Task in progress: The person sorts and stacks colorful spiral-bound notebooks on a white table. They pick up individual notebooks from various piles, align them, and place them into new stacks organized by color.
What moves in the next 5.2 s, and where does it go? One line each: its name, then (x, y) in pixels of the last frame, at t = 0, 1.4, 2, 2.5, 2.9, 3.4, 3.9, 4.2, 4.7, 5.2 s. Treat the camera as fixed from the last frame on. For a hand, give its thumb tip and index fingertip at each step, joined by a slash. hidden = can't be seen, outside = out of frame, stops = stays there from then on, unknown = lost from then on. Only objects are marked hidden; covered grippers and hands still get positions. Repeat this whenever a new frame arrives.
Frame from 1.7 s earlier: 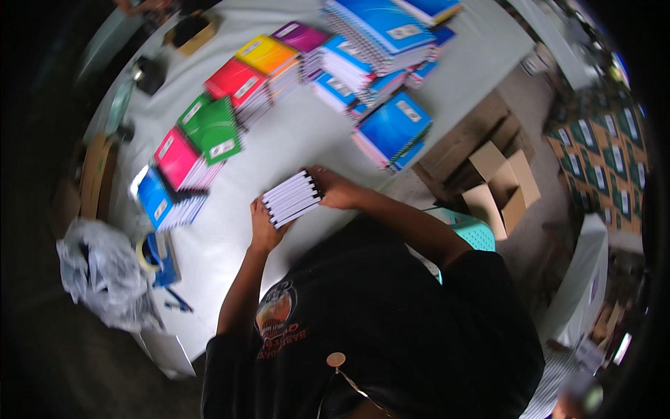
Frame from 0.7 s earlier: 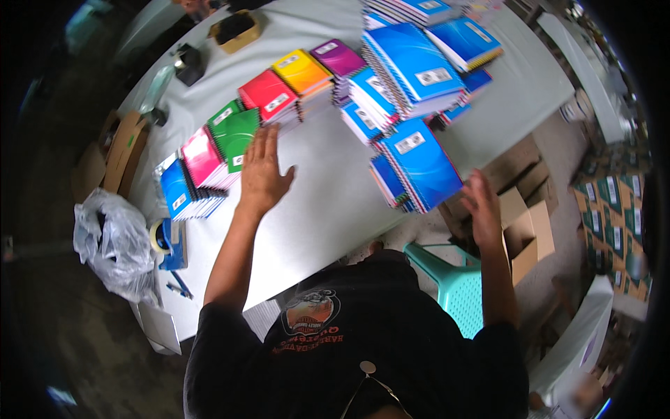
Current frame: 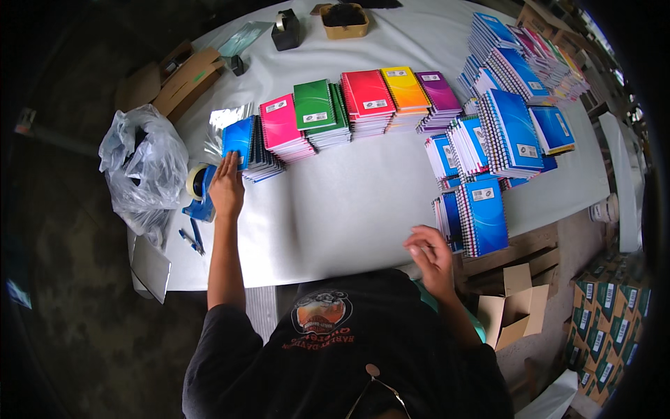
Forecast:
bundle of assorted spiral notebooks: hidden (375, 199) (376, 188) (353, 200) (367, 210) (384, 188) (394, 180) (389, 192) (381, 207) (386, 209)
pink spiral notebook: (280, 120) (280, 120) (334, 192) (365, 198) (368, 211) (383, 189) (411, 191) hidden hidden hidden
green spiral notebook: (314, 105) (314, 105) (314, 105) (314, 105) (314, 105) (321, 103) (378, 176) (378, 193) hidden hidden
red spiral notebook: (367, 92) (367, 92) (367, 92) (367, 92) (367, 92) (367, 92) (367, 92) (375, 91) (379, 209) (386, 233)
yellow spiral notebook: (405, 88) (405, 88) (405, 88) (405, 88) (405, 88) (405, 88) (405, 88) (405, 88) (409, 87) (380, 206)
left hand: (240, 172)/(233, 152) (272, 149)/(253, 120) (322, 164)/(319, 142) (370, 258)/(381, 257) (374, 157)/(393, 131) (336, 129)/(329, 106) (357, 152)/(323, 132) (376, 115)/(385, 106) (422, 111)/(423, 93) (383, 207)/(402, 192)
right hand: (412, 249)/(413, 231) (386, 194)/(378, 187) (393, 178)/(374, 179) (369, 212)/(351, 194) (379, 196)/(361, 195) (395, 186)/(386, 177) (400, 185)/(397, 172) (403, 188)/(390, 181) (390, 203)/(381, 198) (399, 203)/(387, 196)

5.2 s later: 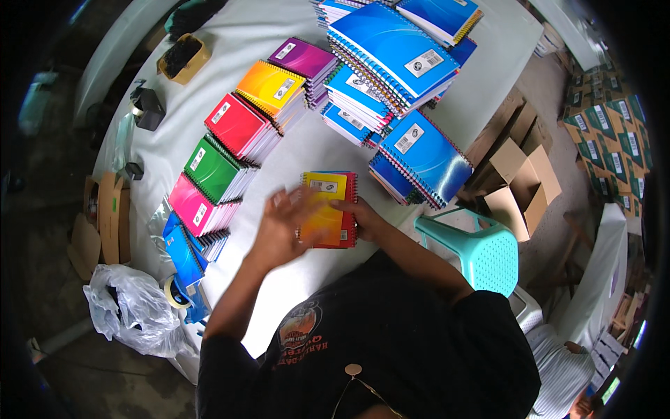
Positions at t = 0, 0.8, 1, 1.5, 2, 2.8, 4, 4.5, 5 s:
bundle of assorted spiral notebooks: (329, 209) (321, 210) (326, 210) (321, 214) (314, 214) (326, 225) (325, 242) (307, 231) (314, 214)
yellow spiral notebook: (322, 207) (316, 208) (319, 207) (298, 219) (290, 218) (302, 231) hidden hidden hidden
purple spiral notebook: (301, 58) (263, 174) (289, 244) (327, 210) (320, 210) (332, 220) hidden hidden hidden
yellow spiral notebook: (270, 87) (270, 87) (270, 87) (259, 88) (211, 217) (267, 89) hidden hidden hidden
pink spiral notebook: (192, 204) (192, 204) (192, 204) (192, 204) (192, 204) (192, 204) (192, 204) (192, 204) (270, 211)
left hand: (317, 221)/(322, 197) (265, 206)/(257, 206) (267, 250)/(266, 252) (282, 95)/(279, 77) (220, 230)/(212, 224) (296, 103)/(289, 92) (336, 256)/(303, 235) (215, 251)/(179, 244) (283, 249)/(288, 236)
right hand: (334, 198)/(322, 194) (338, 188)/(319, 195) (343, 181)/(317, 193) (328, 216)/(314, 203) (326, 201)/(311, 197) (334, 208)/(321, 210) (329, 263)/(319, 230) (310, 235)/(299, 219) (328, 200)/(311, 197)

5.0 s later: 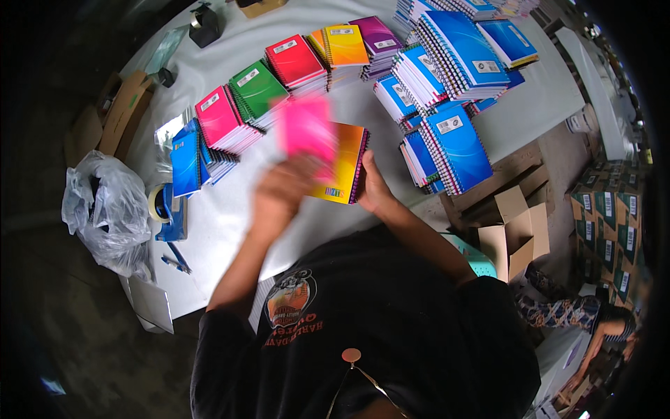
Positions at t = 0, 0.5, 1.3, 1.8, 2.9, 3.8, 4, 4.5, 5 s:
bundle of assorted spiral notebooks: (339, 163) (348, 163) (334, 194) (330, 182) (308, 206) (316, 223) (306, 213) (354, 211) (365, 209)
blue spiral notebook: (186, 163) (186, 161) (328, 194) (330, 200) hidden hidden hidden hidden hidden
pink spiral notebook: (308, 136) (352, 161) (359, 212) hidden hidden (322, 249) (309, 238) (356, 217) (365, 215)
left hand: (302, 179)/(312, 167) (205, 177)/(185, 167) (296, 180)/(316, 180) (325, 200)/(319, 176) (297, 224)/(294, 168) (229, 172)/(245, 160) (283, 197)/(271, 182) (214, 93)/(187, 75) (374, 61)/(372, 50)
right hand: (359, 154)/(341, 149) (358, 162)/(349, 153) (350, 180)/(327, 167) (327, 211)/(349, 160) (315, 235)/(326, 191) (326, 223)/(328, 191) (317, 210)/(317, 182) (363, 203)/(357, 185) (372, 207)/(371, 185)

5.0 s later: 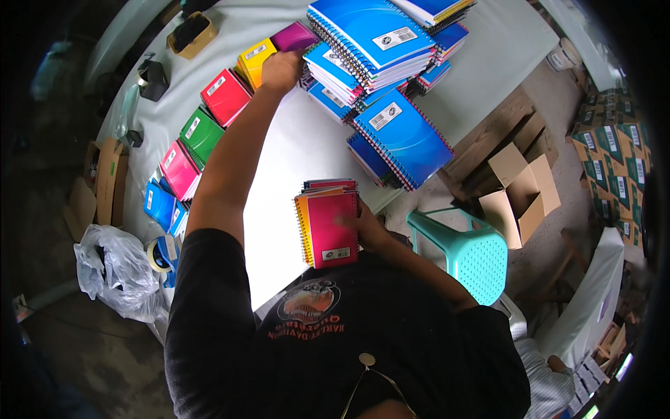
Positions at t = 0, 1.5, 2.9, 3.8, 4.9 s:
bundle of assorted spiral notebooks: (329, 223) (287, 220) (415, 133) stops
bundle of assorted spiral notebooks: hidden hidden hidden (200, 22) (303, 178)
red spiral notebooks: (226, 96) (226, 96) (226, 96) (226, 96) (262, 166)
left hand: (303, 66)/(299, 54) (300, 237)/(278, 208) (350, 125)/(334, 114) (205, 41)/(183, 32) (262, 206)/(269, 194)
right hand: (335, 219)/(334, 194) (289, 244)/(287, 200) (466, 185)/(470, 154) (363, 331)/(284, 266) (307, 155)/(288, 154)

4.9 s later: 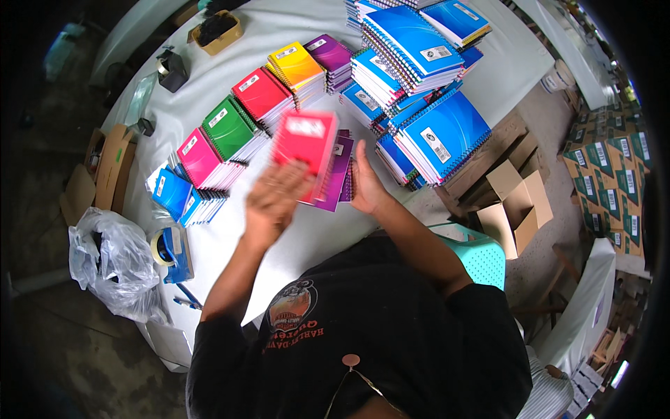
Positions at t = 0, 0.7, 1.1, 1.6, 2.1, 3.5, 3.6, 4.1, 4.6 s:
bundle of assorted spiral notebooks: (335, 173) (323, 174) (322, 177) (319, 193) (315, 188) (322, 213) (321, 231) (301, 206) (297, 212)
red spiral notebooks: (305, 152) (325, 172) (321, 177) hidden hidden hidden hidden hidden hidden
green spiral notebooks: (229, 128) (229, 120) (250, 123) (317, 193) (333, 196) hidden hidden hidden hidden
pink spiral notebooks: (199, 157) (199, 157) (199, 157) (198, 153) (301, 183) (316, 230) hidden hidden hidden
blue spiral notebook: hidden hidden hidden (170, 194) (170, 194) (245, 186) (293, 180) (276, 212) hidden
blue spiral notebook: hidden hidden hidden hidden hidden (298, 206) (299, 229) (310, 206) hidden
left hand: (297, 192)/(309, 180) (238, 141)/(231, 127) (251, 163)/(251, 144) (218, 171)/(206, 157) (307, 218)/(306, 197) (243, 213)/(243, 204) (270, 214)/(263, 205) (290, 235)/(264, 212) (299, 233)/(272, 197)
right hand: (343, 150)/(321, 149) (333, 170)/(319, 163) (341, 156)/(319, 161) (323, 185)/(312, 178) (327, 171)/(308, 172) (321, 178)/(304, 182) (318, 175)/(301, 189) (321, 210)/(302, 182) (310, 242)/(301, 178)

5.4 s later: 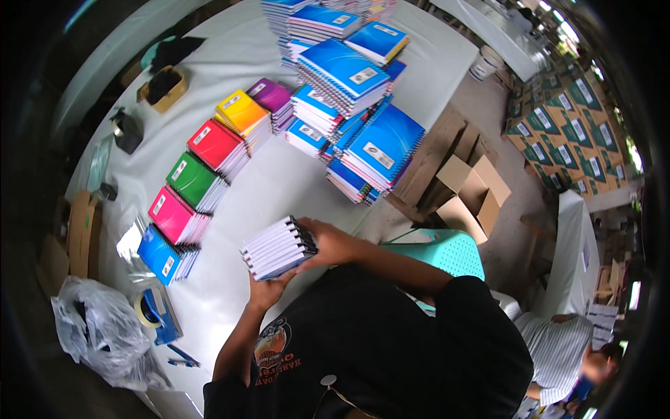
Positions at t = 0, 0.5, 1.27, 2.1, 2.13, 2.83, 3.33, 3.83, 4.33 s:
bundle of assorted spiral notebooks: (278, 248) (429, 110) (393, 124) stops
blue spiral notebook: (158, 253) (158, 253) (158, 253) (158, 253) (158, 253) (191, 243) (203, 247) (205, 246) (219, 264)
blue spiral notebook: hidden hidden hidden hidden hidden (151, 246) (155, 253) (141, 255) (238, 270)
left hand: (295, 266)/(286, 247) (449, 155)/(428, 157) (398, 189)/(395, 199) (169, 285)/(160, 286) (170, 284)/(157, 285) (191, 273)/(162, 258) (161, 257)/(140, 262) (145, 259)/(128, 266) (226, 275)/(224, 271)
right hand: (299, 264)/(291, 220) (462, 145)/(443, 136) (436, 133)/(418, 140) (325, 242)/(322, 244) (315, 242)/(313, 243) (238, 232)/(228, 238) (260, 242)/(253, 232) (209, 247)/(212, 213) (234, 245)/(229, 246)

